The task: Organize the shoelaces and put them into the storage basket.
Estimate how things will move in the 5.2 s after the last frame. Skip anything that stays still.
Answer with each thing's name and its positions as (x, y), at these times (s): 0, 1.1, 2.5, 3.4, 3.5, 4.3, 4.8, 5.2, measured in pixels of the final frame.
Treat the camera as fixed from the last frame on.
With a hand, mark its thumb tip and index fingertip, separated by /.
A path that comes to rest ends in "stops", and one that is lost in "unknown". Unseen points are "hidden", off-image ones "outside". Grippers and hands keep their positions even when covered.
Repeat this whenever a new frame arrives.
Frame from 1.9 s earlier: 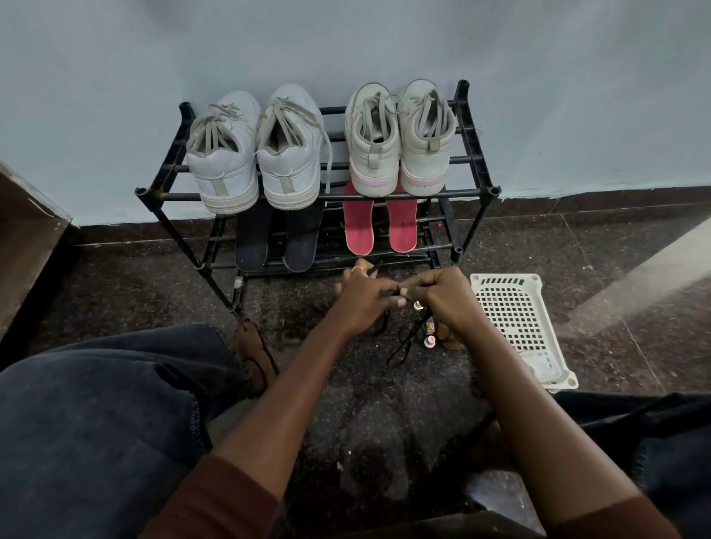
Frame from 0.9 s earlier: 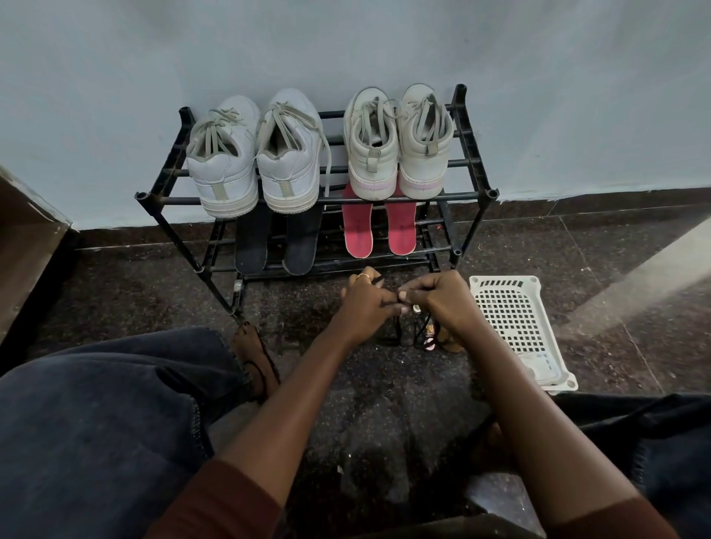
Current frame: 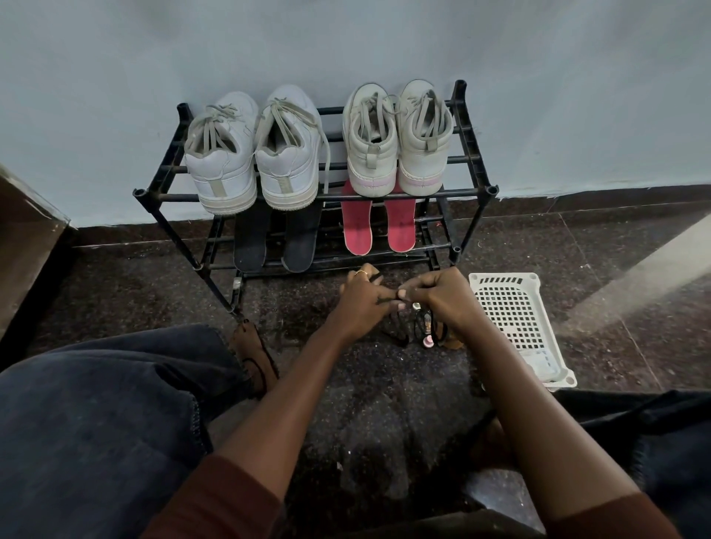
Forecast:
black shoelace: (402, 311) (399, 294) (410, 319) (396, 304) (402, 313) (376, 292) (369, 298) (392, 287)
left hand: (401, 305)/(402, 299) (393, 301)/(389, 295) (396, 266)/(415, 266) (366, 248)/(383, 252) (358, 249)/(373, 251) (299, 248)/(309, 246) (347, 247)/(348, 247) (408, 291)/(390, 290)
right hand: (401, 293)/(397, 293) (418, 290)/(417, 288) (405, 266)/(406, 256) (381, 286)/(377, 293) (386, 284)/(377, 292) (409, 301)/(403, 306) (403, 291)/(394, 292) (406, 289)/(396, 288)

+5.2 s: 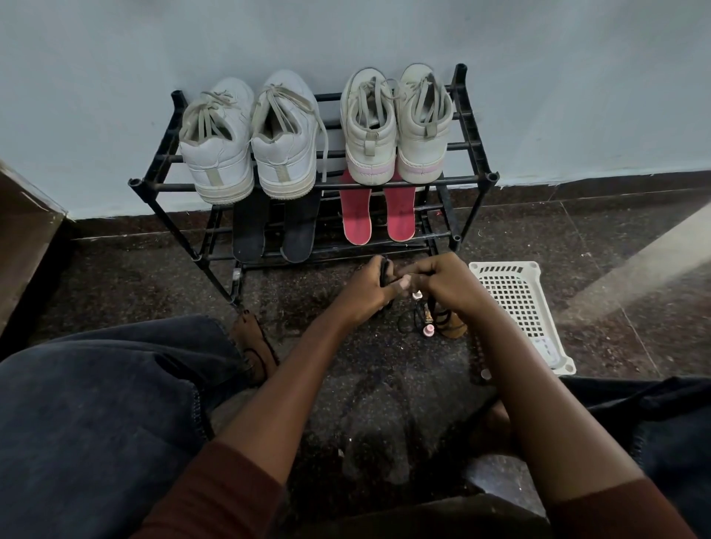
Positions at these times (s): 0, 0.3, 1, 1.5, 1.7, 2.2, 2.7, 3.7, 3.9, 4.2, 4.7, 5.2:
black shoelace: (391, 276) (397, 272) (389, 305) (399, 309) (400, 312) (407, 310) (468, 294) (532, 289) (531, 300) stops
left hand: (408, 279)/(389, 279) (382, 273)/(371, 276) (385, 264)/(400, 276) (385, 267)/(400, 272) (382, 262)/(407, 278) (389, 265)/(401, 281) (469, 270)/(477, 288) (521, 292)/(518, 281) (485, 311)/(486, 303) (408, 338)/(406, 332) (412, 307)/(412, 301) (411, 303)/(411, 287)
right hand: (405, 277)/(395, 277) (415, 275)/(410, 274) (394, 289)/(386, 289) (399, 279)/(403, 265) (401, 273)/(402, 269) (394, 301)/(400, 298) (462, 313)/(465, 314) (533, 317)/(536, 310) (505, 325)/(509, 318) (455, 345)/(451, 343) (434, 302)/(432, 302) (431, 286)/(429, 288)

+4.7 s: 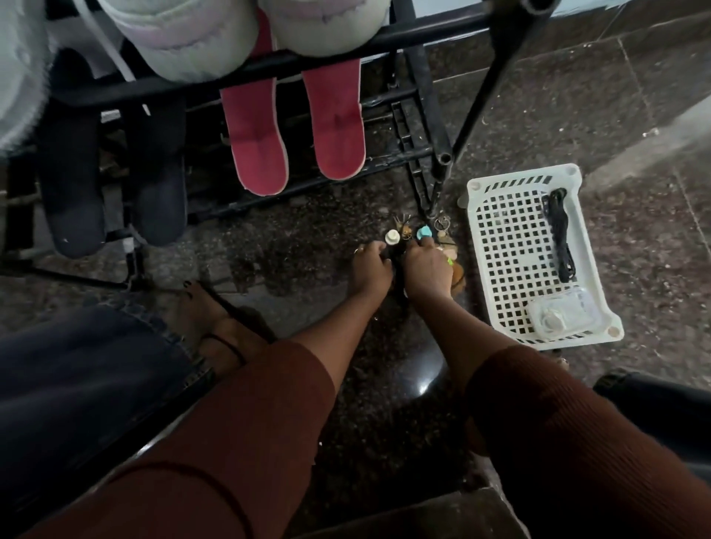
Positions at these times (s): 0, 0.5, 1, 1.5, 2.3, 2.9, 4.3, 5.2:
black shoelace: (398, 258) (395, 268) (448, 282) (457, 450) (347, 374) (344, 410) (360, 336) (356, 350)
left hand: (384, 261)/(384, 249) (380, 264)/(378, 238) (447, 221)/(454, 158) (443, 267)/(463, 90) (222, 322)/(244, 313) (288, 307)/(296, 311) (321, 291)/(333, 300) (286, 291)/(292, 299)
right hand: (415, 251)/(414, 248) (407, 237)/(404, 243) (447, 170)/(461, 194) (411, 270)/(453, 316) (509, 331)/(496, 332) (451, 298)/(424, 285) (435, 304)/(418, 294) (448, 286)/(433, 290)

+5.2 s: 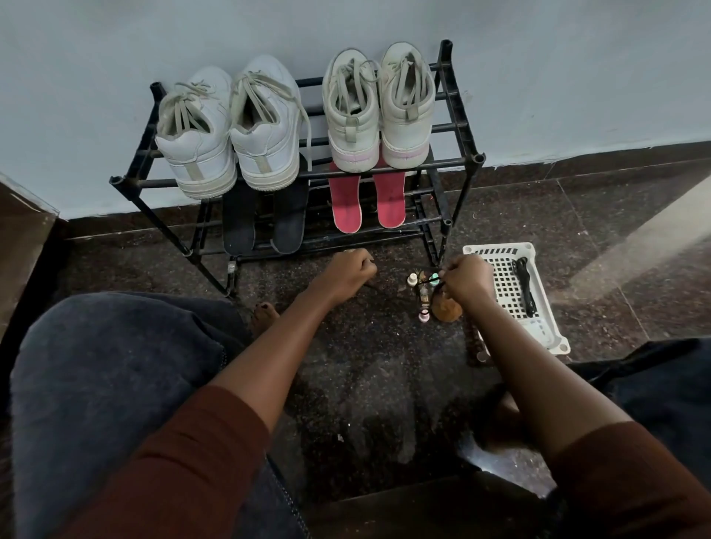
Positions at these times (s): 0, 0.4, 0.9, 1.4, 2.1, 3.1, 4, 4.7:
black shoelace: (402, 293) (418, 266) (389, 289) (403, 293) (413, 271) (414, 267) (403, 296) (412, 304)
left hand: (369, 264)/(370, 271) (368, 250)/(368, 260) (391, 261)/(387, 277) (387, 271)/(388, 281) (378, 251)/(386, 262) (364, 250)/(366, 263) (384, 266)/(387, 281) (383, 255)/(388, 271)
right hand: (448, 272)/(441, 275) (468, 283)/(465, 286) (400, 262)/(393, 263) (414, 268)/(413, 274) (465, 275)/(459, 278) (458, 276)/(450, 282) (412, 269)/(410, 276) (423, 272)/(416, 267)

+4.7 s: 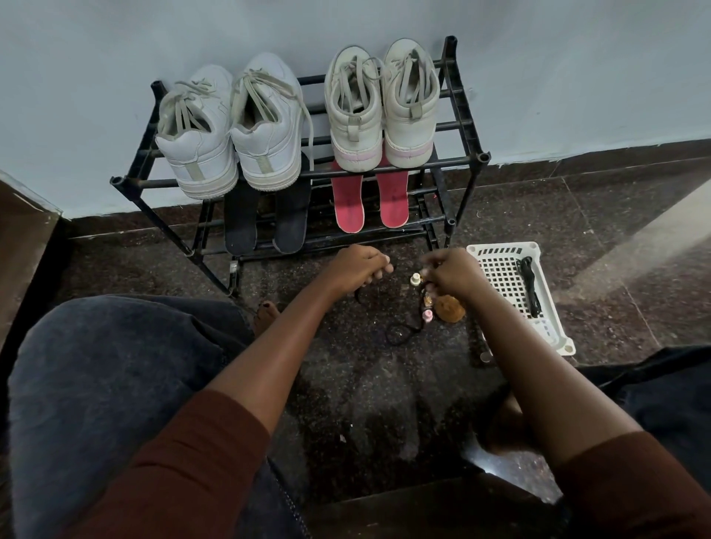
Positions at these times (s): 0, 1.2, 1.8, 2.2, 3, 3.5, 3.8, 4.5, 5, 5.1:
black shoelace: (416, 306) (409, 289) (404, 310) (403, 279) (407, 275) (403, 263) (400, 252) (410, 274) (409, 255) (409, 255)
left hand: (386, 256)/(391, 272) (358, 231)/(357, 235) (360, 224)/(354, 216) (394, 229)/(401, 225) (406, 237)/(412, 233) (386, 215)/(395, 215) (343, 202)/(350, 196) (404, 252)/(404, 263) (367, 251)/(367, 263) (361, 251)/(362, 262)
right hand: (427, 273)/(419, 268) (420, 277)/(421, 279) (438, 257)/(431, 260) (410, 228)/(419, 233) (413, 229)/(437, 220) (397, 239)/(387, 244) (406, 258)/(394, 252) (412, 256)/(406, 256) (424, 253)/(422, 256) (425, 251)/(424, 257)

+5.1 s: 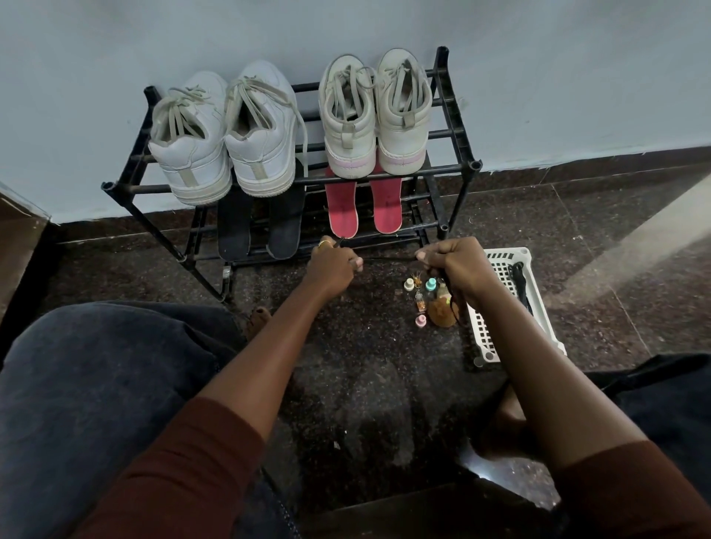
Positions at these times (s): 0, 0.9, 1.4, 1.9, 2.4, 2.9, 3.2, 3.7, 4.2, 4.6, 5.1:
black shoelace: (402, 261) (400, 266) (402, 284) (392, 267) (390, 277) (389, 293) (388, 281) (397, 302) (395, 286) (393, 291) (375, 276)
left hand: (355, 257)/(356, 268) (367, 275)/(368, 276) (403, 281)/(401, 279) (371, 278)/(368, 278) (386, 275)/(387, 283) (369, 249)/(387, 255) (388, 249)/(406, 248) (394, 246)/(416, 248) (370, 227)/(384, 241) (345, 222)/(354, 230) (296, 222)/(313, 233)
right hand: (419, 257)/(417, 263) (416, 260)/(414, 262) (403, 267)/(399, 267) (417, 260)/(411, 261) (414, 264)/(410, 264) (406, 259)/(396, 260) (397, 256)/(390, 255) (410, 246)/(411, 238) (387, 247)/(374, 254) (382, 279)/(379, 283) (426, 281)/(415, 285)

